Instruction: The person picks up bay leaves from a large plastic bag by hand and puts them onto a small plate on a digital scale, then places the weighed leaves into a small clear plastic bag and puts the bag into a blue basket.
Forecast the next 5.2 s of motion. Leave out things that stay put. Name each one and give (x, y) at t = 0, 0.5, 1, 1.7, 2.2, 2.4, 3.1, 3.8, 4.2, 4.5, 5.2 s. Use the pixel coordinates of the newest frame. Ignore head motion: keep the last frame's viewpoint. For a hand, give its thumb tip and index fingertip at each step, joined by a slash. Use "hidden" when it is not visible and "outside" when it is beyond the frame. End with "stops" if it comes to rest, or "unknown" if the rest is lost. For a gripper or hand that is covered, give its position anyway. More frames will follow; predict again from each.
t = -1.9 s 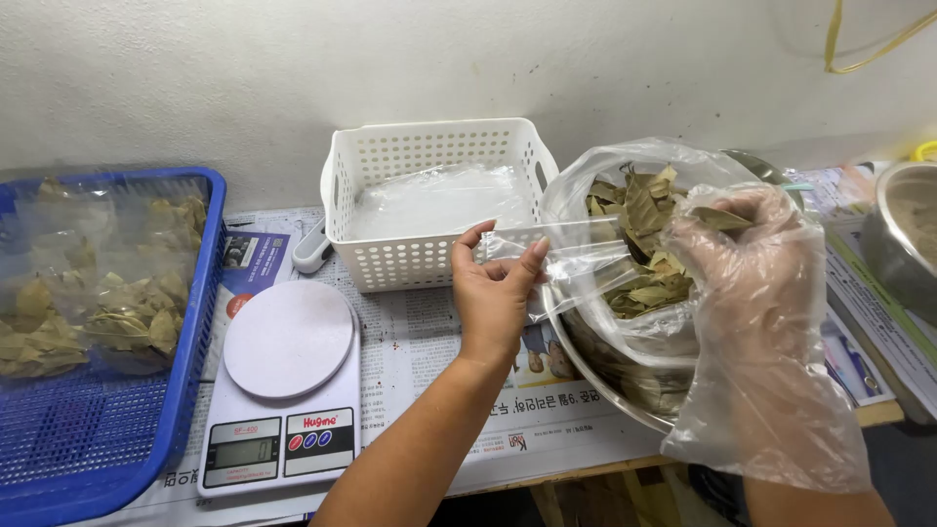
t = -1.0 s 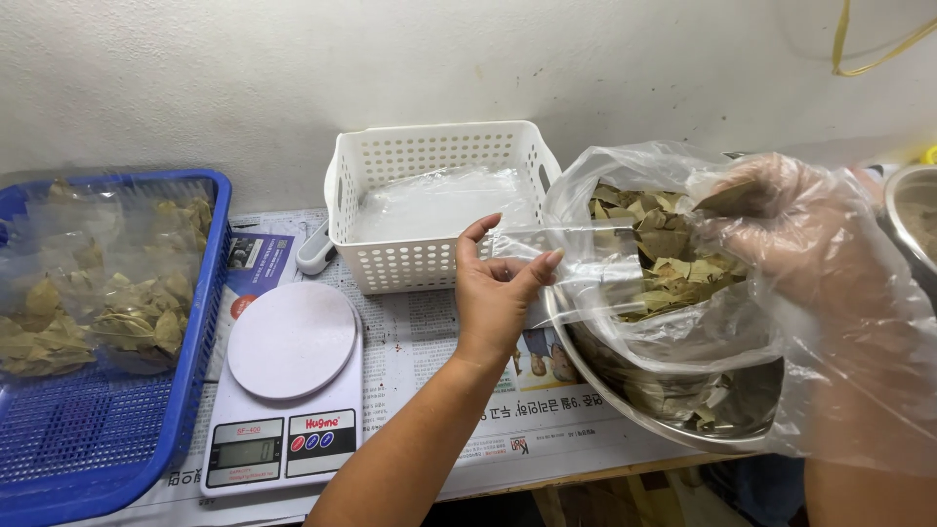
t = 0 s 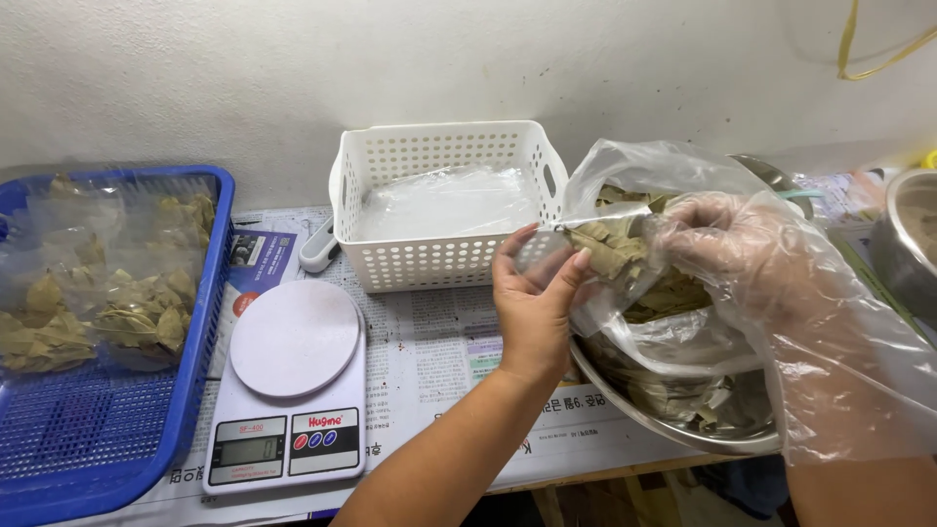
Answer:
small clear plastic bag: (583, 266) (576, 275) (553, 285) (533, 283) (550, 290) (549, 295) (569, 307) (566, 311) (579, 301) (601, 280) (592, 283)
handful of dried bay leaves: (612, 244) (579, 275) (559, 285) (533, 290) (553, 298) (555, 303) (572, 316) (569, 319) (575, 315) (586, 294) hidden
handful of dried bay leaves: hidden hidden hidden hidden hidden hidden (712, 229) (695, 209) (694, 234) (662, 250) (603, 274)
left hand: (584, 261)/(535, 232) (543, 260)/(539, 224) (520, 302)/(531, 253) (522, 292)/(507, 257) (541, 309)/(527, 275) (542, 313)/(530, 281) (561, 330)/(551, 288) (556, 339)/(552, 289) (559, 332)/(559, 283) (579, 309)/(563, 261) (593, 321)/(566, 257)
right hand: (653, 243)/(658, 245) (678, 244)/(647, 213) (602, 278)/(600, 274) (599, 248)/(618, 241) (692, 221)/(692, 208) (677, 239)/(682, 202) (708, 242)/(703, 214) (719, 212)/(718, 192) (723, 244)/(738, 197) (692, 246)/(709, 222) (652, 239)/(658, 225)

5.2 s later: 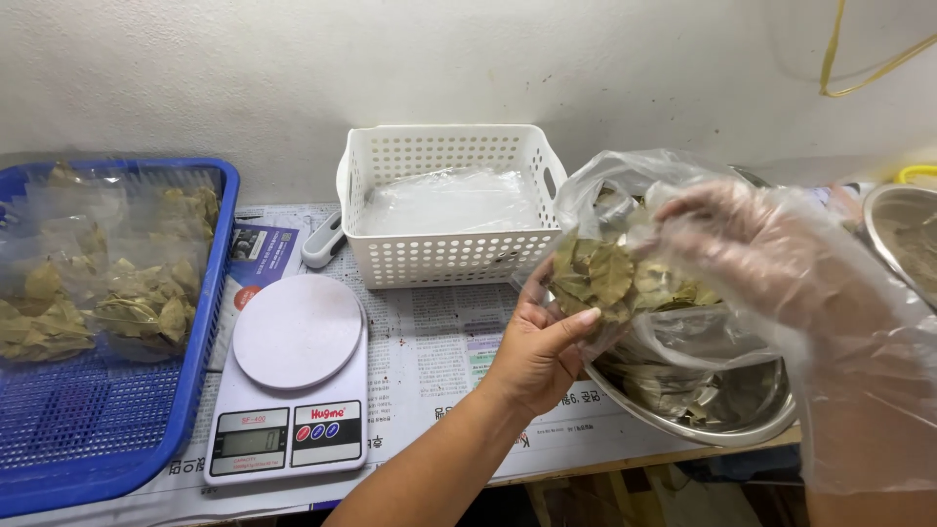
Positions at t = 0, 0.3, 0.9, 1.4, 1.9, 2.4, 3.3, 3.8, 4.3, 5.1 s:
small clear plastic bag: (593, 281) (573, 300) (530, 289) (563, 294) (567, 294) (591, 294) (401, 320) (254, 323) (244, 333) (244, 333)
handful of dried bay leaves: hidden hidden (655, 262) (721, 193) (674, 218) (634, 267) hidden hidden hidden hidden
left hand: (594, 317)/(567, 256) (587, 311)/(571, 275) (546, 298)/(529, 270) (569, 309)/(560, 285) (571, 310)/(562, 285) (590, 313)/(578, 290) (432, 344)/(394, 292) (33, 482)/outside (108, 434)/(60, 407) (261, 388)/(271, 319)
right hand: (653, 238)/(658, 225) (670, 280)/(642, 241) (655, 284)/(644, 270) (715, 217)/(713, 209) (669, 232)/(665, 224) (655, 250)/(654, 249) (483, 266)/(479, 258) (339, 276)/(332, 283) (419, 290)/(375, 287) (325, 294)/(366, 291)

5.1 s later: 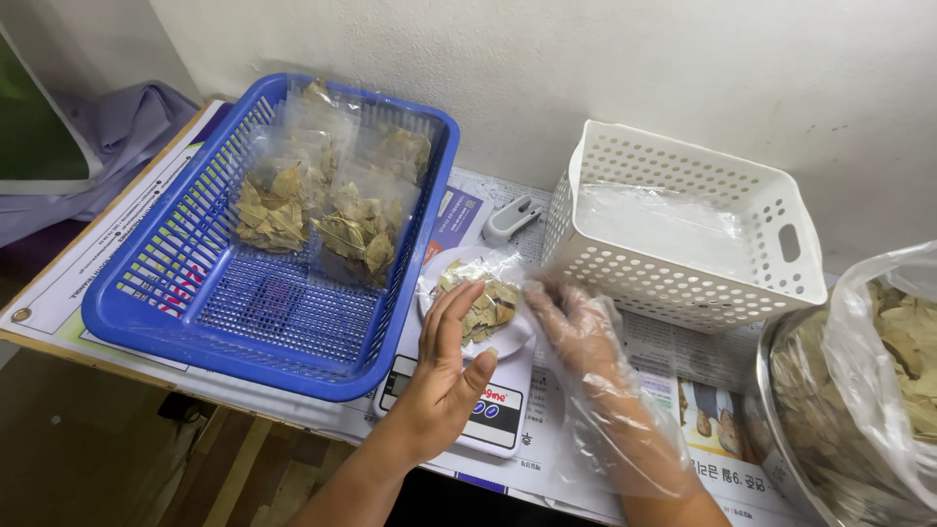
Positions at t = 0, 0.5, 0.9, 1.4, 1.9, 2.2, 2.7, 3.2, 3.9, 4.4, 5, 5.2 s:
small clear plastic bag: (480, 300) (497, 302) (321, 231) (272, 222) (264, 207) (259, 209) (275, 222) stops
small clear plastic bag: hidden hidden hidden hidden hidden hidden hidden hidden hidden (667, 235) (761, 343) (733, 348)
left hand: (485, 359)/(479, 289) (494, 380)/(474, 299) (319, 235)/(295, 131) (234, 211)/(214, 149) (276, 303)/(281, 278) (289, 299)/(294, 265) (300, 307)/(310, 286) (393, 253)/(403, 233) (633, 264)/(646, 238) (647, 239)/(641, 232) (683, 324)/(695, 318) (692, 356)/(684, 320)
right hand: (525, 281)/(542, 285) (531, 310)/(530, 289) (332, 217)/(337, 203) (271, 201)/(282, 197) (262, 179)/(277, 186) (265, 152)/(270, 167) (390, 197)/(384, 176) (511, 309)/(532, 297) (713, 372)/(720, 347) (712, 364)/(740, 347) (791, 393)/(842, 343) (766, 388)/(769, 385)

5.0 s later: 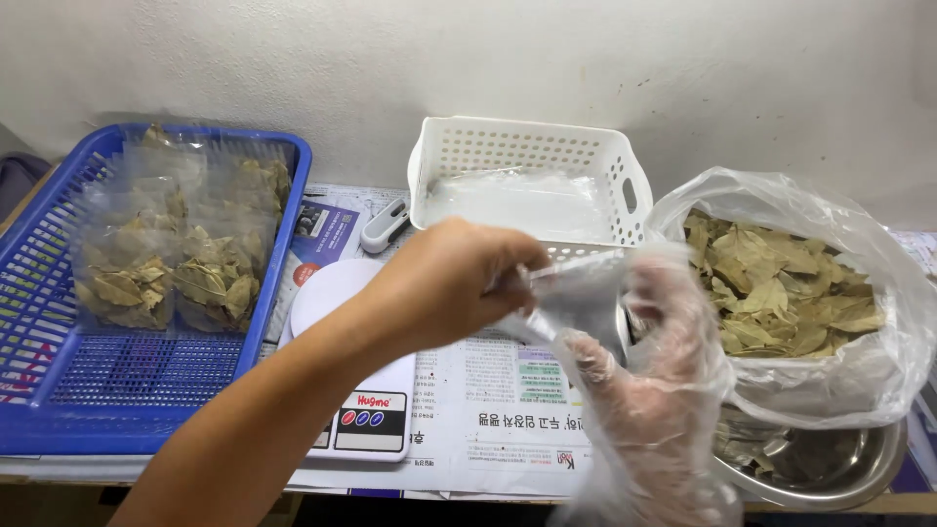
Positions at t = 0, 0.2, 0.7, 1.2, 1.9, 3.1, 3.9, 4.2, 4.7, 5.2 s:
small clear plastic bag: (574, 296) (563, 306) (573, 327) (617, 301) (645, 289) (667, 283) (656, 285) (628, 308) (597, 299) (630, 305)
handful of dried bay leaves: hidden hidden hidden (745, 304) (828, 247) (782, 230) (656, 288) (628, 313) (597, 307) (621, 312)
left hand: (521, 292)/(533, 284) (532, 321)/(517, 288) (524, 282)/(515, 284) (567, 268)/(557, 281) (592, 261)/(586, 281) (616, 252)/(609, 270) (581, 273)/(595, 270) (619, 338)/(609, 284) (592, 328)/(557, 263) (610, 329)/(575, 261)
right hand: (571, 340)/(628, 281) (590, 338)/(602, 334) (739, 276)/(738, 257) (724, 327)/(738, 323) (808, 266)/(812, 252) (769, 237)/(780, 231) (745, 277)/(715, 270) (691, 306)/(676, 301) (728, 337)/(709, 296) (770, 286)/(755, 248)

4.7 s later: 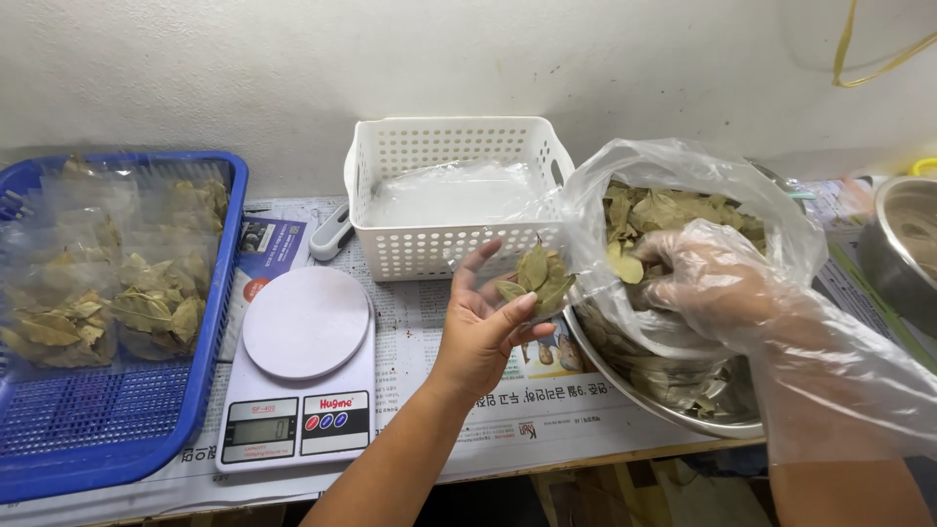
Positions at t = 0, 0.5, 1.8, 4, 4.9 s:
small clear plastic bag: (536, 272) (564, 273) (583, 264) (590, 276) (522, 277)
handful of dried bay leaves: (537, 280) (557, 280) hidden hidden hidden
handful of dried bay leaves: hidden (681, 237) (619, 235) (590, 267) hidden
left hand: (532, 299)/(497, 243) (547, 297)/(512, 239) (563, 294)/(532, 242) (589, 308)/(587, 266) (532, 300)/(532, 282)
right hand: (657, 291)/(638, 257) (685, 239)/(670, 207) (649, 245)/(666, 228) (656, 218)/(654, 204) (675, 201)/(671, 209)

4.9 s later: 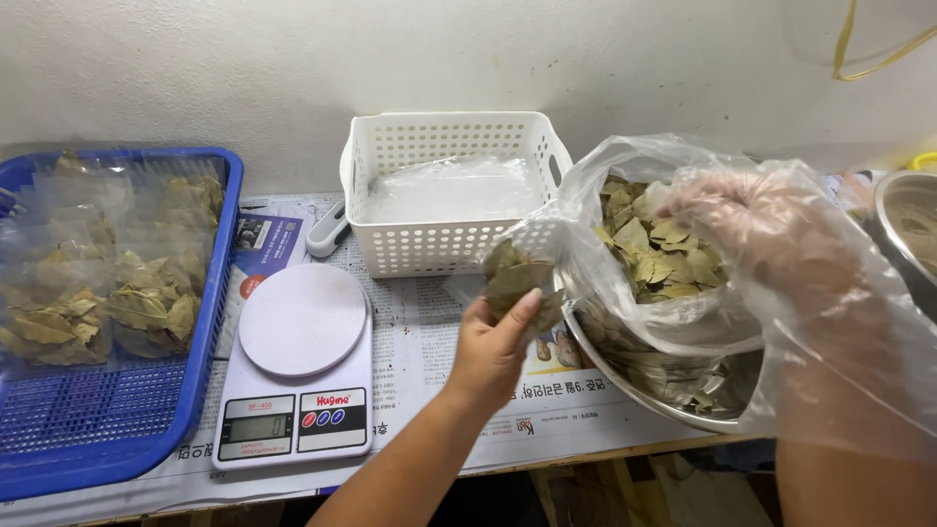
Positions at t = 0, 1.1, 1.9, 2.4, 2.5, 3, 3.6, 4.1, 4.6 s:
small clear plastic bag: (523, 275) (576, 284) (602, 261) (605, 266) (592, 269) (427, 279) (272, 297) (269, 318) (269, 318)
handful of dried bay leaves: hidden (729, 172) (649, 231) (626, 258) hidden hidden hidden hidden hidden
left hand: (533, 298)/(533, 280) (559, 297)/(558, 278) (579, 277)/(572, 255) (586, 295)/(566, 262) (580, 301)/(553, 265) (462, 304)/(439, 266) (49, 460)/outside (134, 420)/(96, 380) (230, 393)/(229, 340)
right hand: (678, 198)/(674, 206) (761, 179)/(785, 173) (678, 228)/(673, 219) (669, 218)/(672, 219) (675, 201)/(682, 192) (476, 240)/(473, 240) (343, 258)/(345, 255) (369, 264)/(380, 260) (404, 249)/(437, 293)

